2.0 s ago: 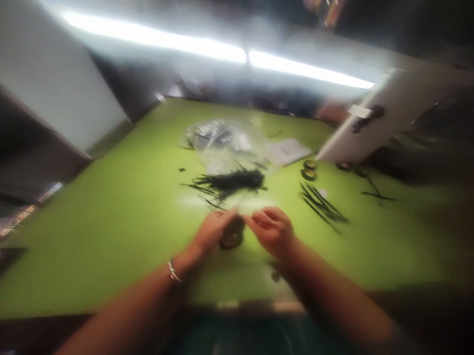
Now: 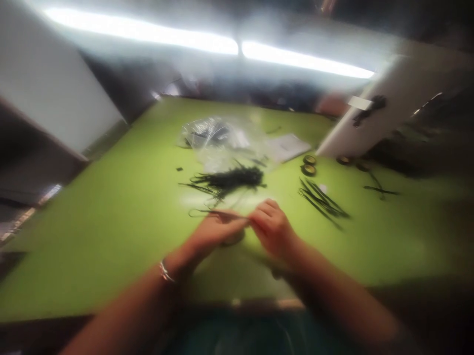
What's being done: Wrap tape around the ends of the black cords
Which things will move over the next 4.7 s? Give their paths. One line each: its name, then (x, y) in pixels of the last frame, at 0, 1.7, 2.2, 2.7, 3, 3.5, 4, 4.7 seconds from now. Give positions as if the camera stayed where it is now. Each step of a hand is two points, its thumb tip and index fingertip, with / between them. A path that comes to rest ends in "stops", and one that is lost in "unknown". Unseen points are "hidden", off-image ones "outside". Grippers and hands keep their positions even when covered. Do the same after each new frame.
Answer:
black tape roll: (234, 238) hidden hidden hidden (240, 246) (240, 235) hidden hidden
black looped cord: (231, 215) hidden hidden (255, 237) (250, 228) (254, 228) (252, 227) (259, 228)

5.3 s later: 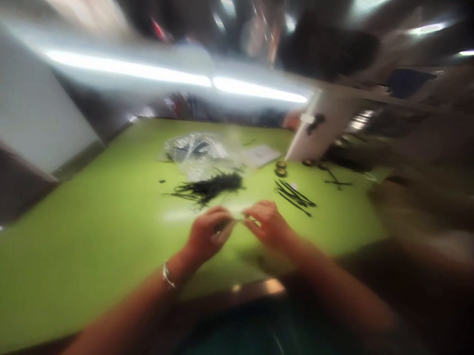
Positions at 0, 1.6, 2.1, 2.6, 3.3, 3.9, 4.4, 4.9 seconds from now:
right hand: (242, 221)/(243, 220) (244, 220)/(247, 223) (246, 226)/(250, 230) (245, 223)/(246, 226) (250, 215)/(246, 216) (242, 221)/(246, 231) (249, 221)/(246, 223) (244, 221)/(249, 231)

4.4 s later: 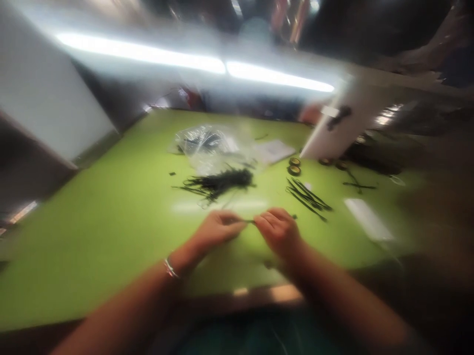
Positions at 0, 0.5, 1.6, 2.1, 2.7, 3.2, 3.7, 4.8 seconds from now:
black tape roll: (233, 224) (235, 223) (237, 235) (233, 237) (227, 240) (220, 237) (220, 225) (230, 223)
black looped cord: (250, 221) (252, 220) (253, 240) (285, 226) (323, 209) (304, 193) hidden hidden
left hand: (246, 225)/(244, 228) (247, 229)/(248, 213) (254, 244)/(249, 245) unknown
right hand: (258, 222)/(255, 224) (253, 222)/(258, 233) (254, 242)/(263, 253) outside (328, 216)/(314, 222) (308, 192)/(303, 201) (239, 218)/(236, 216) (223, 195)/(227, 202)

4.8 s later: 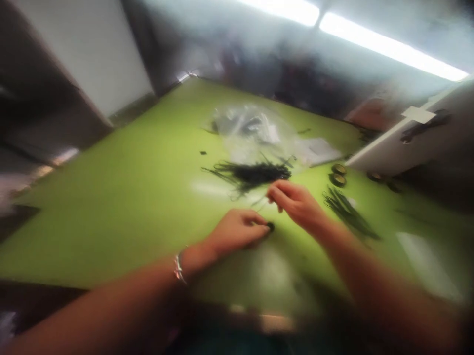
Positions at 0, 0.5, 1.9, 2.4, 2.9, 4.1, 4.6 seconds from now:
black tape roll: (265, 228) hidden hidden hidden hidden (277, 228) (272, 233)
black looped cord: hidden (237, 187) (230, 256) hidden hidden (312, 203) (312, 224)
left hand: (272, 229)/(270, 234) (276, 249)/(282, 252) (270, 233)/(269, 230) (273, 238)/(266, 233) (278, 227)/(265, 230) (290, 219)/(288, 216) (288, 221)/(285, 224)
right hand: (265, 192)/(266, 202) (237, 180)/(237, 184) (279, 272)/(265, 285) unknown

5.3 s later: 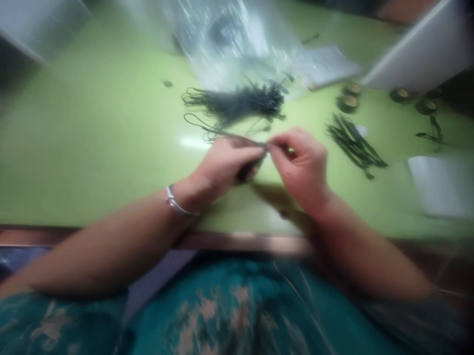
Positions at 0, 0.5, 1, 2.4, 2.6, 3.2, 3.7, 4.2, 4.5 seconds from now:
left hand: (270, 150)/(264, 162) (267, 141)/(265, 152) (275, 145)/(267, 159) (265, 146)/(264, 150) (266, 137)/(261, 151) (272, 138)/(265, 157) (269, 128)/(258, 157) (268, 140)/(261, 153) (273, 144)/(264, 156)
right hand: (273, 145)/(267, 150) (299, 130)/(287, 126) (274, 149)/(270, 152) (276, 144)/(272, 150) (276, 146)/(271, 153) (273, 145)/(265, 146) (269, 155)/(256, 157) (284, 138)/(275, 136) (270, 149)/(264, 155)

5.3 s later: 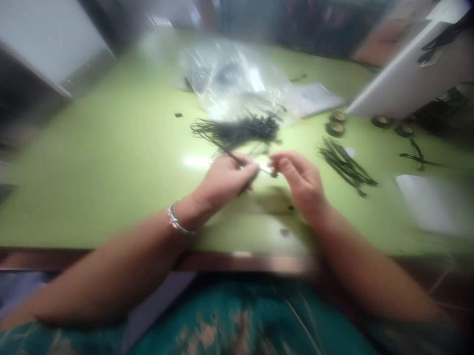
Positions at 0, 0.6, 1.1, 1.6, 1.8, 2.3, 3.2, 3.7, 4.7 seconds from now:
black tape roll: (247, 183) (252, 184) (241, 170) (250, 173) (251, 180) (242, 183) (249, 181) (243, 177) (247, 180)
black looped cord: (237, 161) (245, 163) (241, 167) (246, 173) (246, 168) (245, 167) (260, 169) (259, 175) (263, 176)
left hand: (265, 166)/(258, 179) (266, 162)/(256, 179) (265, 172)/(263, 175) (267, 181)/(279, 158) (262, 179)/(270, 172) (265, 169)/(259, 174) (265, 173)/(266, 174) (263, 177)/(270, 174) (264, 182)/(272, 177)
right hand: (275, 163)/(267, 164) (273, 170)/(269, 178) (267, 173)/(265, 176) (268, 174)/(267, 186) (273, 172)/(271, 178) (271, 174)/(265, 170) (278, 172)/(276, 179) (268, 177)/(266, 185) (270, 179)/(267, 187)

